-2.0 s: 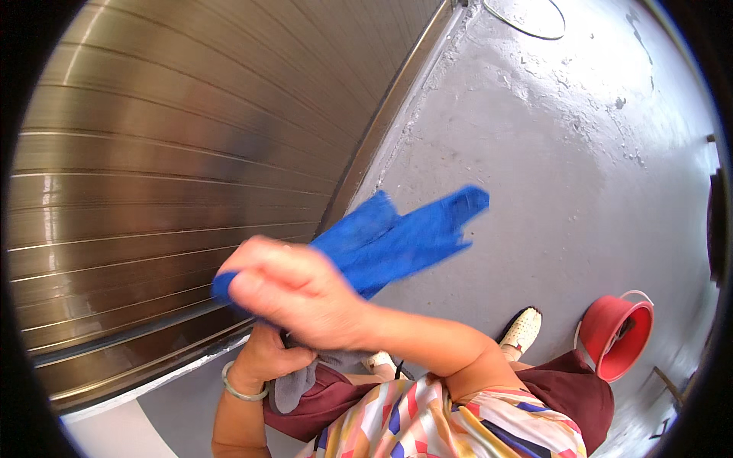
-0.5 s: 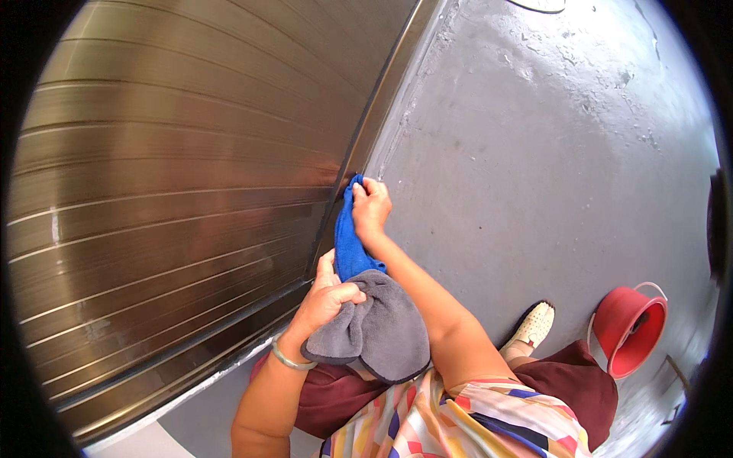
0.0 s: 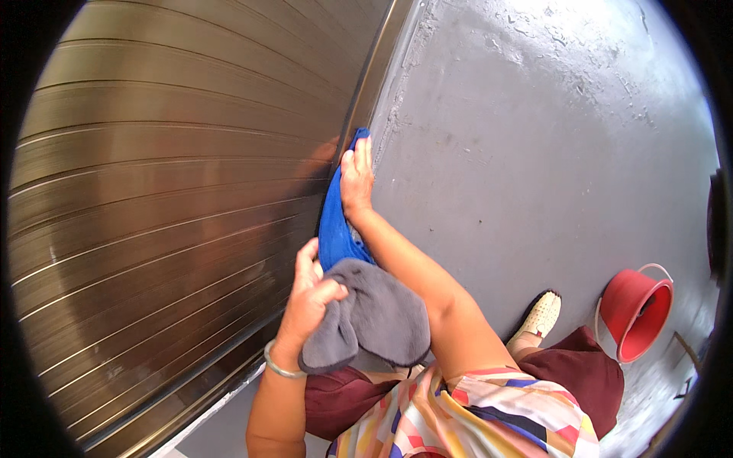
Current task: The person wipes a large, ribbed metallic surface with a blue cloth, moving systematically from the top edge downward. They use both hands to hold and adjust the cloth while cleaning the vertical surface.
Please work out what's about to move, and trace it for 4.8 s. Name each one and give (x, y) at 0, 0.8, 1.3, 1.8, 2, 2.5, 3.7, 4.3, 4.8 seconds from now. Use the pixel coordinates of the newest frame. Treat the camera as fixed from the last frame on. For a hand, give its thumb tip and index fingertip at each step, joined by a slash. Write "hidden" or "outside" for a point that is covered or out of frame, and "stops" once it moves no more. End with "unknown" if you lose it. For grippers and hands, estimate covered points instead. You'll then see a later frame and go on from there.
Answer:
blue cloth: (334, 223) (342, 268) (345, 268) (341, 278) (333, 307) (332, 294) (337, 259) (345, 250) (412, 126)
gray cloth: (369, 315) (375, 351) (359, 372) (357, 373) (361, 387) (350, 391) (355, 349) (369, 344) (398, 327)
left hand: (343, 293)/(326, 244) (360, 322)/(348, 280) (353, 338)/(344, 295) (349, 345)/(337, 299) (352, 359)/(346, 327) (345, 356)/(337, 323) (345, 322)/(345, 283) (357, 321)/(357, 274) (380, 298)/(404, 231)
right hand: (345, 161)/(358, 146) (334, 213)/(330, 191) (338, 204)/(345, 205) (331, 207)/(340, 209) (318, 254)/(324, 255) (332, 238)/(336, 237) (329, 183)/(335, 182) (333, 182)/(339, 181) outside

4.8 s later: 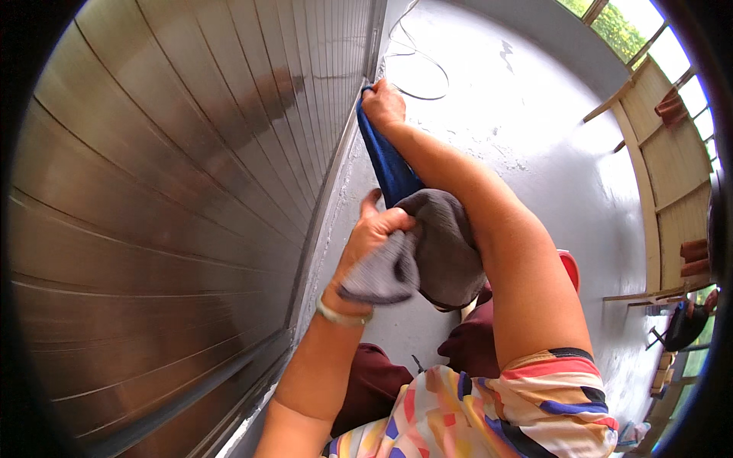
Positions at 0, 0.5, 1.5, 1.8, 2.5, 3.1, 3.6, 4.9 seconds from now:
blue cloth: (392, 174) (339, 212) (345, 202) (343, 178) (370, 212) (368, 192) (346, 167) (352, 179)
gray cloth: (418, 250) (357, 255) (352, 259) (369, 253) (412, 236) (404, 231) (389, 180) (388, 188)
left hand: (411, 227)/(413, 200) (349, 234)/(353, 213) (350, 236)/(342, 209) (350, 197)/(338, 186) (410, 234)/(377, 208) (383, 201)/(362, 202) (363, 172)/(352, 162) (361, 176)/(358, 173)
right hand: (365, 95)/(372, 94) (340, 162)/(344, 164) (430, 162)/(427, 162) (435, 221)/(421, 206) (375, 185)/(360, 201) (382, 143)/(367, 141) (336, 124)/(336, 123) (341, 124)/(347, 125)

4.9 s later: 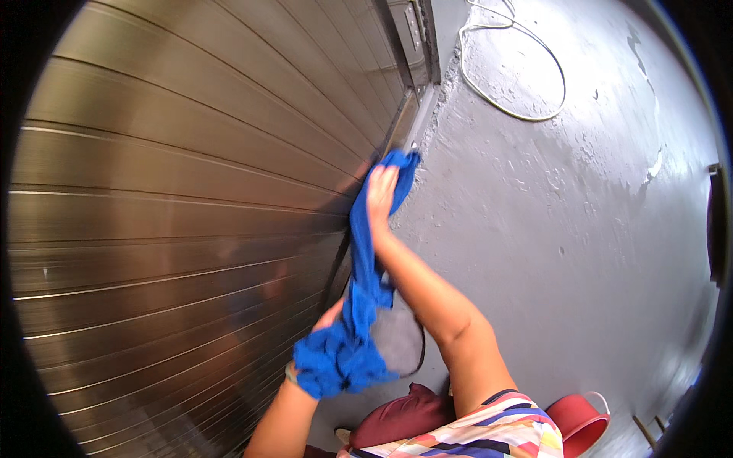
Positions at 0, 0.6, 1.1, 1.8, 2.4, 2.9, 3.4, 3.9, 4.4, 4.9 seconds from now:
blue cloth: (363, 292) (374, 244) (370, 290) (335, 358) (352, 320) (373, 268) (333, 357) (331, 367) (340, 380) (269, 436)
gray cloth: (397, 334) (416, 275) (408, 327) (341, 395) (380, 367) (400, 298) (344, 408) (334, 412) (315, 429) (263, 453)
left hand: (359, 317)/(367, 293) (367, 254)/(375, 232) (372, 310)/(368, 276) (343, 395)/(348, 375) (353, 357)/(353, 329) (367, 277)/(376, 250) (334, 406)/(338, 381) (336, 415)/(334, 387) (325, 442)/(323, 405) outside/(256, 435)
right hand: (373, 173)/(387, 167) (400, 111)/(403, 112) (385, 137)/(389, 137) (338, 269)/(358, 256) (359, 205)/(378, 190) (400, 110)/(409, 102) (338, 253)/(357, 236) (337, 255)/(356, 240) (330, 285)/(333, 271) (288, 421)/(246, 370)

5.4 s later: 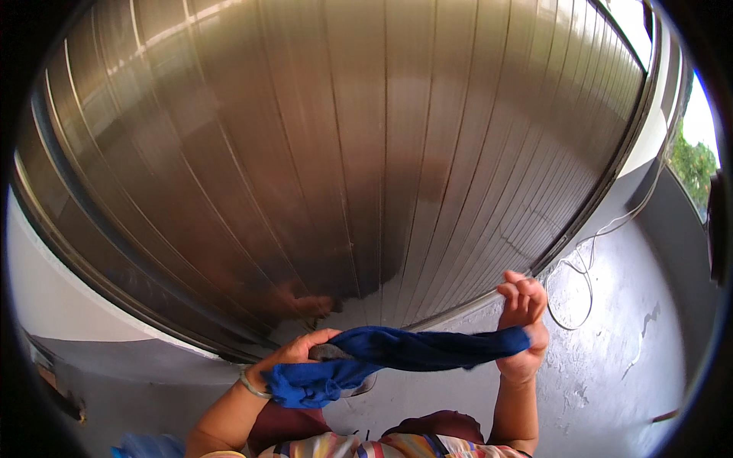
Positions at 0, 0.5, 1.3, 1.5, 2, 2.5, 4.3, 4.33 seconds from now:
blue cloth: (384, 349) (347, 375) (261, 404) (237, 397) (200, 385) (214, 397) (212, 392) (213, 389)
gray cloth: (332, 355) (347, 383) (254, 377) (223, 379) (233, 378) hidden (232, 436) (231, 434)
left hand: (341, 371)/(352, 340) (337, 386)/(355, 349) (265, 406)/(276, 343) (217, 406)/(237, 343) (181, 375)/(164, 334) (152, 354)/(152, 333) (192, 407)/(213, 378) (194, 408)/(214, 377)
right hand: (507, 354)/(496, 334) (402, 376)/(403, 351) (297, 399)/(257, 393) (263, 401)/(212, 400) (274, 387)/(246, 386) (294, 413)/(283, 401) (218, 356)/(211, 348) (221, 353)/(213, 346)

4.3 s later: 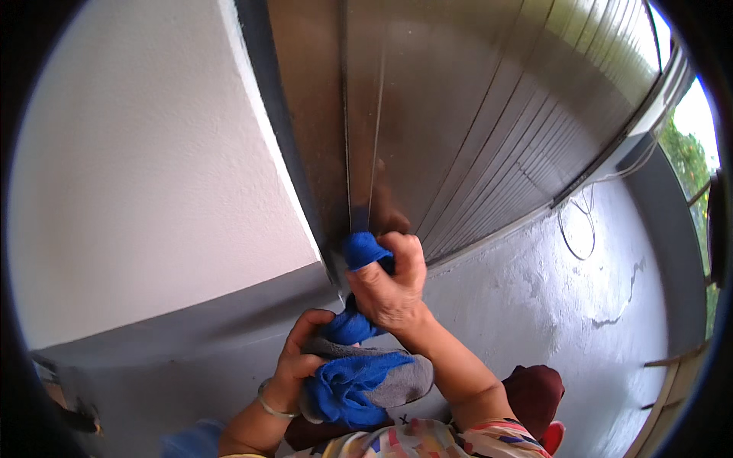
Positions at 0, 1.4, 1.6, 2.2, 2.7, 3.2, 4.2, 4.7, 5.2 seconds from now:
blue cloth: (349, 329) (375, 389) (383, 393) (363, 381) (371, 387) (368, 392) (360, 350) (366, 347) (360, 343)
gray cloth: (387, 378) (367, 389) (369, 382) (362, 397) (370, 397) (369, 392) (394, 383) (406, 381) (396, 376)
left hand: (327, 366)/(336, 315) (377, 380)/(367, 345) (386, 381)/(375, 348) (367, 380)/(358, 352) (376, 382)/(370, 353) (376, 380)/(372, 349) (406, 393)/(394, 351) (408, 389)/(398, 350) (397, 384)/(390, 347)
right hand: (349, 277)/(350, 267) (357, 301)/(351, 296) (351, 302)/(343, 293) (353, 312)/(348, 303) (351, 315)/(344, 304) (357, 311)/(354, 307) (336, 308)/(333, 312) (341, 301)/(343, 302) (345, 305)/(345, 311)

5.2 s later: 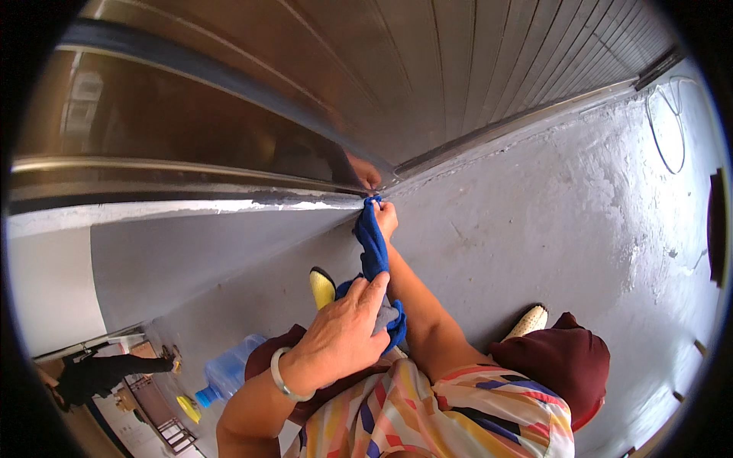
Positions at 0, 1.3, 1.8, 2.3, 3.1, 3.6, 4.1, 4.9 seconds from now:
blue cloth: (373, 254) (374, 264) (373, 265) (374, 261) (369, 268) (370, 258) (381, 253) (379, 268)
gray cloth: (384, 318) (395, 337) (389, 335) (377, 331) (380, 336) (374, 312) (393, 319) (386, 324)
left hand: (384, 329)/(381, 274) (385, 348)/(398, 308) (383, 350)/(397, 311) (376, 344)/(385, 308) (376, 349)/(388, 314) (368, 324)/(376, 292) (388, 333)/(399, 302) (379, 338)/(389, 305)
right hand: (373, 201)/(375, 208) (359, 200)/(361, 209) (353, 198)/(358, 210) (352, 200)/(359, 212) (340, 199)/(345, 214) (374, 198)/(379, 209) (366, 192)/(366, 197) (374, 206)/(367, 215)

